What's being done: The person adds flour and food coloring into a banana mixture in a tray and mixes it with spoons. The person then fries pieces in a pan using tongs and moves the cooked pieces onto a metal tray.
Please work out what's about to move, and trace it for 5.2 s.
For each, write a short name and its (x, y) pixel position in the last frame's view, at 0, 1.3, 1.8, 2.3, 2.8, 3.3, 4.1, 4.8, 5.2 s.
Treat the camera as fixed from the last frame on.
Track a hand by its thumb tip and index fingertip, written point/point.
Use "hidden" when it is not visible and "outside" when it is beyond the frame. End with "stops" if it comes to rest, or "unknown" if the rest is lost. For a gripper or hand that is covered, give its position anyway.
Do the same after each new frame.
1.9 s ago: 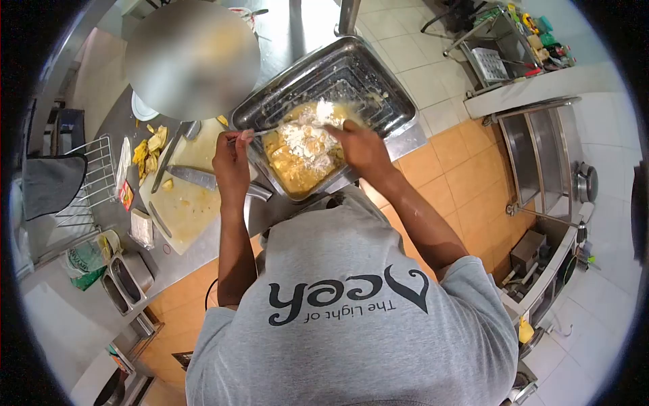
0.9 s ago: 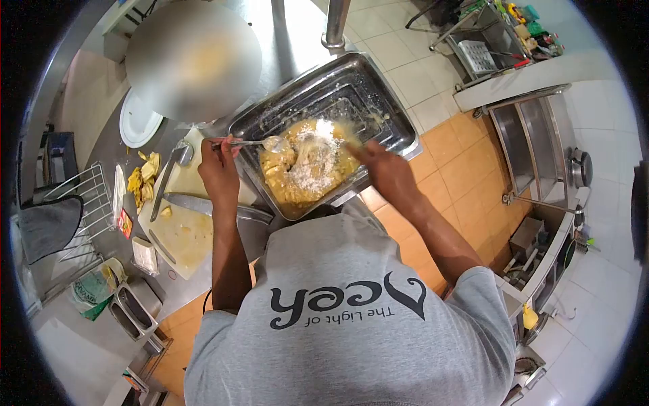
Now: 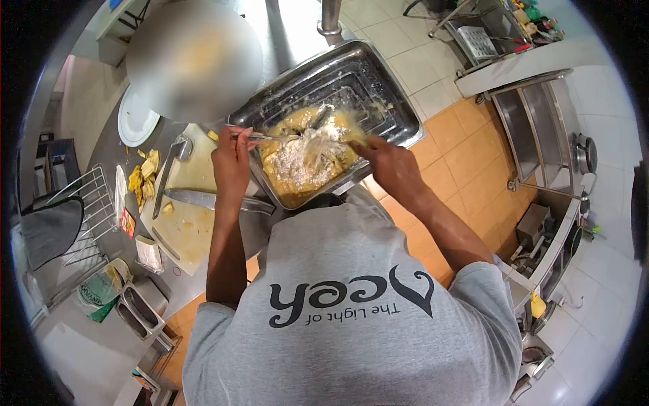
metal spoon: (266, 137) (249, 140) (253, 161) (279, 206) hidden hidden hidden hidden hidden
metal spoon: (350, 143) (346, 127) (346, 160) (383, 180) hidden hidden hidden hidden hidden
metal tongs with red handles: hidden hidden hidden hidden (435, 391) (435, 391) (464, 390) (498, 364) (503, 364)
left hand: (246, 132)/(245, 132) (219, 140)/(218, 140) (235, 166)/(229, 166) (324, 209)/(320, 201) (480, 323)/(480, 319) (487, 325)/(487, 320) (499, 339)/(498, 336) (503, 331)/(501, 327) (502, 331)/(501, 328)
right hand: (373, 158)/(354, 144) (365, 144)/(346, 129) (372, 172)/(372, 150) (403, 248)/(412, 234) (456, 343)/(455, 340) (454, 363)/(455, 365) (452, 397)/(451, 396) (492, 372)/(487, 371) (496, 373)/(492, 372)

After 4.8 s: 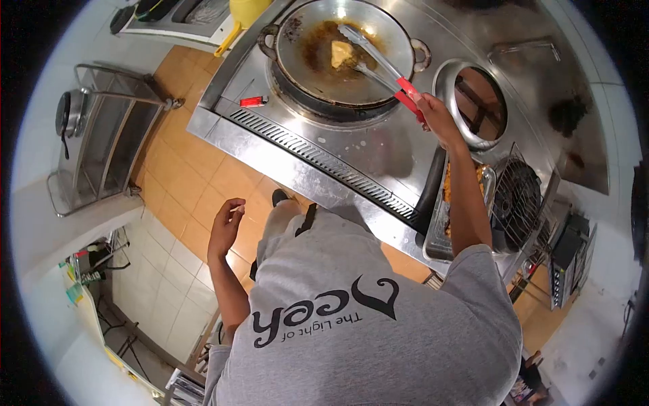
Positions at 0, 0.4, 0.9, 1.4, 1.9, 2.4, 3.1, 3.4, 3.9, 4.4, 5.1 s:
metal tongs with red handles: (386, 75) (380, 64) (374, 56) (388, 67) (373, 88) (338, 93) hidden hidden hidden hidden hidden
battered banana piece: (342, 54) (327, 43) (324, 44) (340, 56) (343, 52) (321, 55) hidden hidden hidden hidden hidden
left hand: (242, 207)/(244, 202) (242, 211)/(243, 207) (241, 214)/(242, 209) (243, 212)/(244, 207) (245, 217)/(246, 211) (197, 226)/(200, 221) (133, 285)/(136, 282) (117, 292)/(119, 290) (87, 286)/(89, 284) (75, 285)/(76, 282) (69, 285)/(70, 282)
right hand: (415, 94)/(414, 109) (413, 85)/(412, 99) (402, 75)/(403, 90) (422, 85)/(424, 96) (393, 120)/(396, 109) (356, 122)/(361, 96) (167, 208)/(173, 212) (140, 208)/(147, 204) (103, 248)/(111, 244) (60, 248)/(59, 244) (54, 255)/(52, 248)

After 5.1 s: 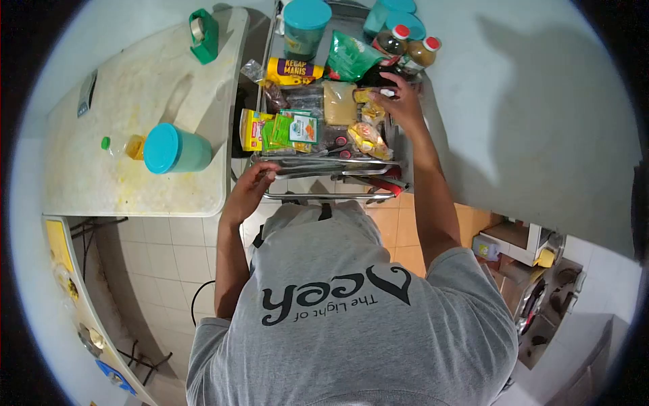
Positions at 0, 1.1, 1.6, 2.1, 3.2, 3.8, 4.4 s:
small food coloring bottle with yellow label: (369, 95) (457, 298) (451, 344) (452, 346) (306, 224) (264, 164) (274, 173)
small dark bottle with yellow label and white cap: hidden hidden hidden hidden hidden (375, 89) (407, 112)
left hand: (273, 175)/(277, 169) (465, 298)/(454, 296) (456, 344)/(445, 346) (454, 346)/(442, 348) (300, 229)/(296, 215) (258, 168)/(259, 154) (267, 177)/(268, 162)
right hand: (371, 95)/(379, 76) (460, 283)/(450, 295) (453, 335)/(450, 339) (456, 339)/(451, 340) (373, 96)/(374, 91) (388, 89)/(385, 79) (422, 97)/(424, 74)

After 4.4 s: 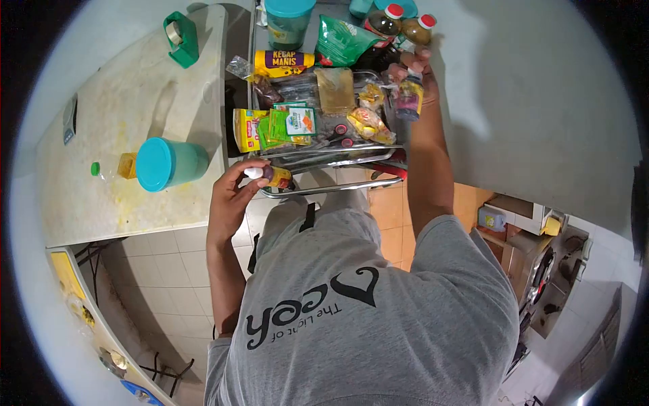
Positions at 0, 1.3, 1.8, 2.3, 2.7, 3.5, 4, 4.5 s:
small food coloring bottle with yellow label: (272, 177) (270, 196) (335, 259) (402, 301) (443, 317) (490, 326) (440, 380) (405, 398)
small dark bottle with yellow label and white cap: (410, 96) (375, 77) hidden hidden hidden hidden hidden hidden
left hand: (265, 182)/(264, 165) (263, 199)/(260, 182) (330, 266)/(321, 254) (404, 315)/(398, 305) (446, 325)/(440, 323) (492, 333)/(494, 331) (442, 387)/(440, 389) outside
right hand: (424, 79)/(425, 54) (379, 69)/(375, 62) (364, 78)/(356, 75) (409, 296)/(392, 290) (443, 314)/(434, 310) (489, 322)/(482, 321) (440, 375)/(432, 375) (410, 397)/(403, 398)

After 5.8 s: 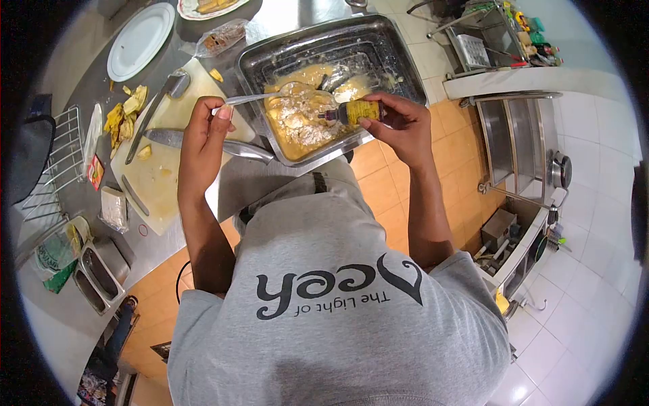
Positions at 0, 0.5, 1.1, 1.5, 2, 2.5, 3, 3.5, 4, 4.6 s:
metal spoon: (259, 96) (260, 96) (258, 96) (260, 96) (272, 95) hidden hidden hidden hidden hidden
small food coloring bottle with yellow label: (355, 112) (354, 106) (350, 96) (365, 99) (401, 99) (495, 128) (550, 135) (546, 68) (541, 33) (543, 23)
left hand: (227, 108)/(228, 109) (229, 109)/(230, 112) (223, 110)/(225, 113) (229, 110)/(231, 111) (266, 106)/(266, 103) (481, 119)/(478, 105) (541, 125)/(539, 118) (545, 63)/(543, 61) (536, 31)/(536, 29) (538, 16)/(536, 17)
right hand: (362, 123)/(365, 98) (358, 118)/(360, 93) (355, 108)/(358, 83) (370, 107)/(374, 85) (400, 106)/(402, 86) (488, 133)/(482, 119) (540, 137)/(536, 128) (537, 73)/(531, 67) (532, 35)/(532, 33) (537, 26)/(535, 24)

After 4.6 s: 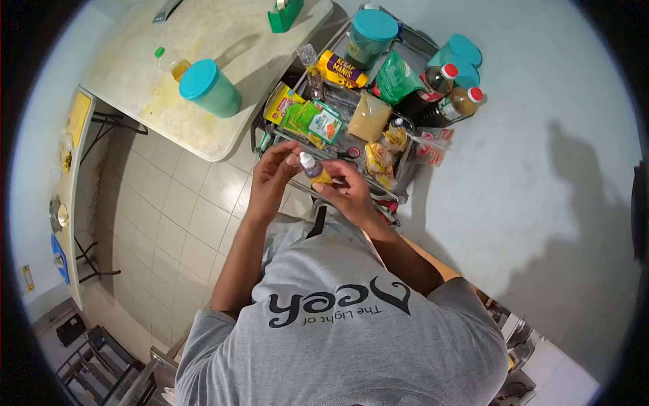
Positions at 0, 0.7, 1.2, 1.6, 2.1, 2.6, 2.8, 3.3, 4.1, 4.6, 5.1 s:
small food coloring bottle with yellow label: (316, 171) (291, 153) (247, 163) (343, 107) (346, 115) hidden hidden hidden hidden hidden hidden
left hand: (292, 158)/(300, 149) (290, 138)/(299, 120) (251, 156)/(265, 145) (192, 157)/(200, 150) (237, 254)/(240, 243) (272, 341)/(285, 321) (296, 357)/(307, 343) outside/(324, 402) outside outside outside
right hand: (318, 188)/(318, 167) (298, 163)/(292, 154) (250, 177)/(253, 153) (340, 111)/(344, 100) (324, 139)/(324, 126) (384, 310)/(380, 305) (393, 347)/(393, 341) outside outside outside outside

